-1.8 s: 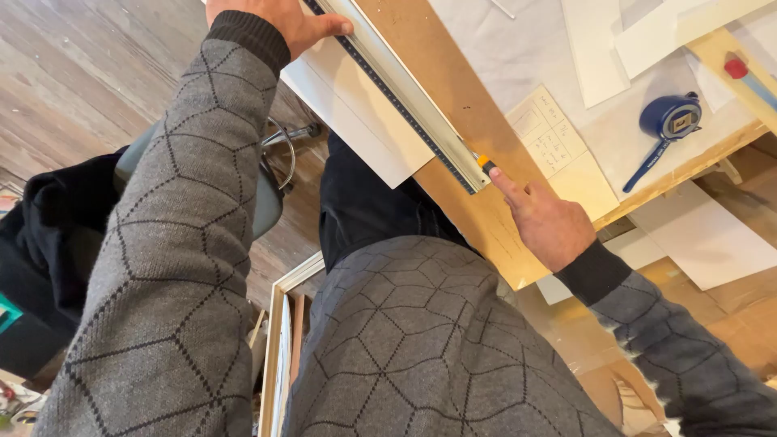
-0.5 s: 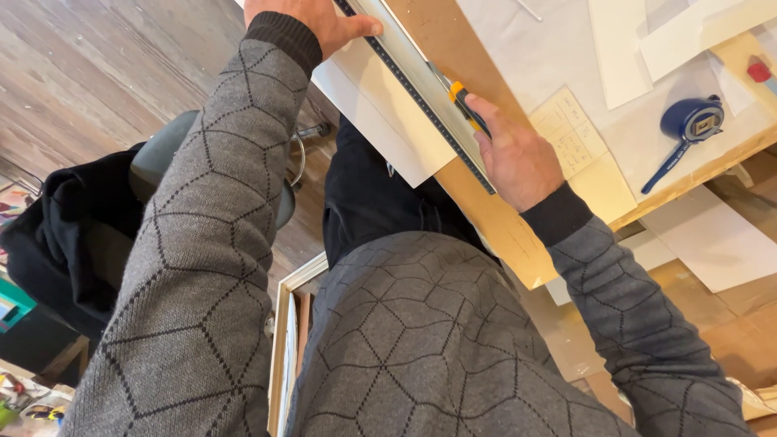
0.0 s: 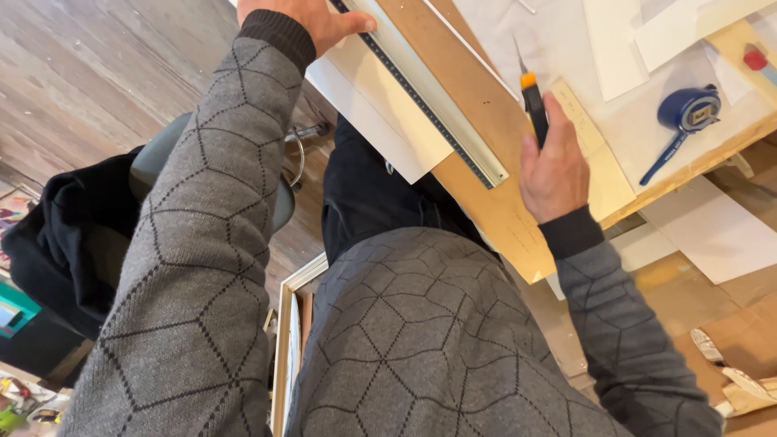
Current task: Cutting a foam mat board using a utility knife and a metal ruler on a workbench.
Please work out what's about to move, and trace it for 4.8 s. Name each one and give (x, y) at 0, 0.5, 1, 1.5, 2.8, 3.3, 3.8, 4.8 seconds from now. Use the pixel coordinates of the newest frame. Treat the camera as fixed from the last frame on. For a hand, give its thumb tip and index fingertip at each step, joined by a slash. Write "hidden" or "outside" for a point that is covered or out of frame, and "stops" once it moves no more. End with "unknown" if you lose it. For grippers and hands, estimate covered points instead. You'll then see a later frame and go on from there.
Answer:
black and orange utility knife: (533, 100) (578, 175) (648, 248) stops
long metal ruler with blue scale: (371, 24) (371, 24) (335, 1) (384, 37) (399, 66) (402, 66) stops
thin white foam board strip: (449, 27) (502, 85) stops
right hand: (526, 139)/(551, 96) (545, 200)/(588, 174) (475, 167)/(510, 148) (503, 194)/(531, 184) (501, 206)/(527, 195) (498, 202)/(526, 194) (502, 199)/(536, 192) (500, 199)/(534, 193)

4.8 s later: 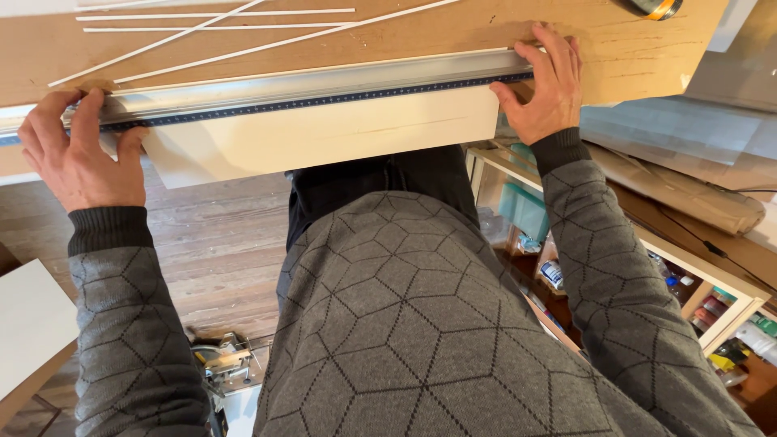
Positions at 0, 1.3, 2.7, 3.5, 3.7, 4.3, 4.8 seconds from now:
long metal ruler with blue scale: (273, 93) (286, 89) (282, 91) (276, 90) (277, 90) (277, 89) (256, 86)
left hand: (132, 157)/(105, 117) (151, 136)/(103, 96) (138, 150)/(110, 113) (139, 146)/(106, 112) (139, 144)/(105, 110) (141, 144)/(106, 107) (131, 145)/(95, 109)
right hand: (497, 86)/(521, 50) (513, 91)/(527, 62) (502, 85)/(527, 49) (503, 85)/(523, 48) (503, 85)/(523, 48) (487, 85)/(498, 53) (373, 118)/(356, 73)

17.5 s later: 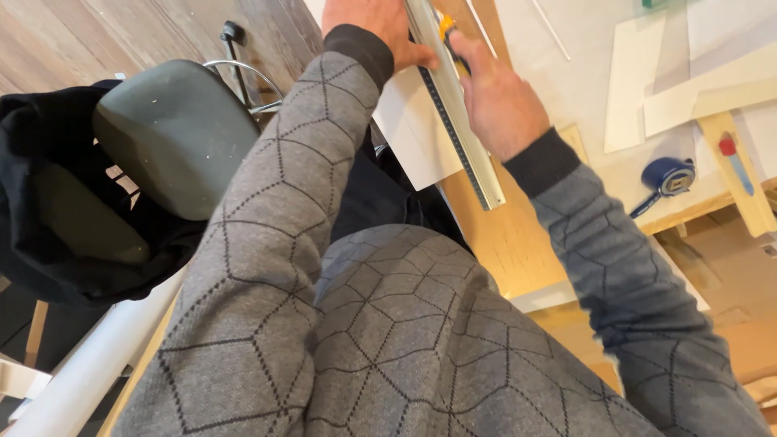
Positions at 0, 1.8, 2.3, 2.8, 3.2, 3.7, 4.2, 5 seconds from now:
black and orange utility knife: (453, 39) (528, 139) (537, 129) (590, 194) (649, 302) stops
long metal ruler with blue scale: (426, 36) (426, 36) (426, 36) (426, 36) (416, 1) (428, 39) (437, 68) (436, 70)
thin white foam board strip: hidden (456, 46) (467, 47) (524, 127) stops
right hand: (463, 83)/(459, 41) (502, 159)/(528, 143) (512, 137)/(536, 126) (555, 195)/(587, 189) (515, 198)/(547, 191) (514, 232)/(542, 229) (512, 237)/(540, 231) (507, 234)/(534, 229)

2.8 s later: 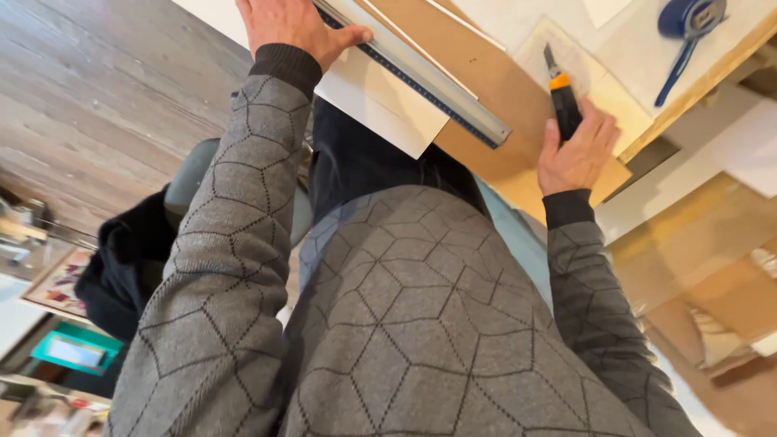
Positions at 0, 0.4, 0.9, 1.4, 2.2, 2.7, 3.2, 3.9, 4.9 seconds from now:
black and orange utility knife: (563, 100) (683, 188) stops
long metal ruler with blue scale: (358, 24) (332, 9) (358, 35) (383, 57) (382, 59) (381, 58) (381, 54) (373, 50) (372, 47)
right hand: (550, 123)/(581, 101) (506, 144)/(536, 121) (534, 182)/(562, 167) (540, 190)/(566, 172) (536, 189)/(560, 173) (535, 189)/(561, 172) stops

